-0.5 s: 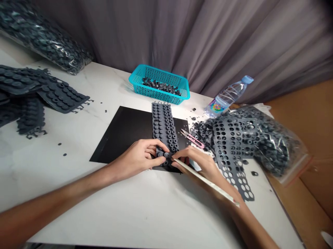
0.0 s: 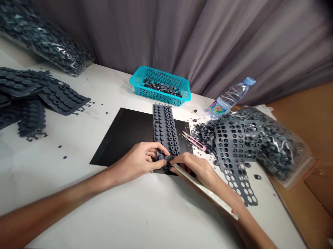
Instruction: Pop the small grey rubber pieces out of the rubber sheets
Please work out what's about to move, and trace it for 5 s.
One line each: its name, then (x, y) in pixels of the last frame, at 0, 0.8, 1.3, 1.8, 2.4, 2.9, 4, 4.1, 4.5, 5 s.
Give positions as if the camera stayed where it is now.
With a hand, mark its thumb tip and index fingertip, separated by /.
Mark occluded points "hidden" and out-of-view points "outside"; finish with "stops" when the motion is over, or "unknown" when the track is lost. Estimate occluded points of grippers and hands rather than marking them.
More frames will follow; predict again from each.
long pale wooden stick: (205, 190) (200, 193) (203, 190) (206, 187) (204, 189) (203, 192) (214, 173) (208, 185) (201, 193) (199, 192)
right hand: (177, 167)/(173, 166) (174, 165)/(169, 159) (175, 165)/(167, 158) (177, 166)/(173, 159) (176, 166)/(172, 162) (175, 166)/(169, 157) (189, 151)/(189, 139) (180, 159)/(178, 153) (171, 168)/(168, 164) (169, 166)/(168, 162)

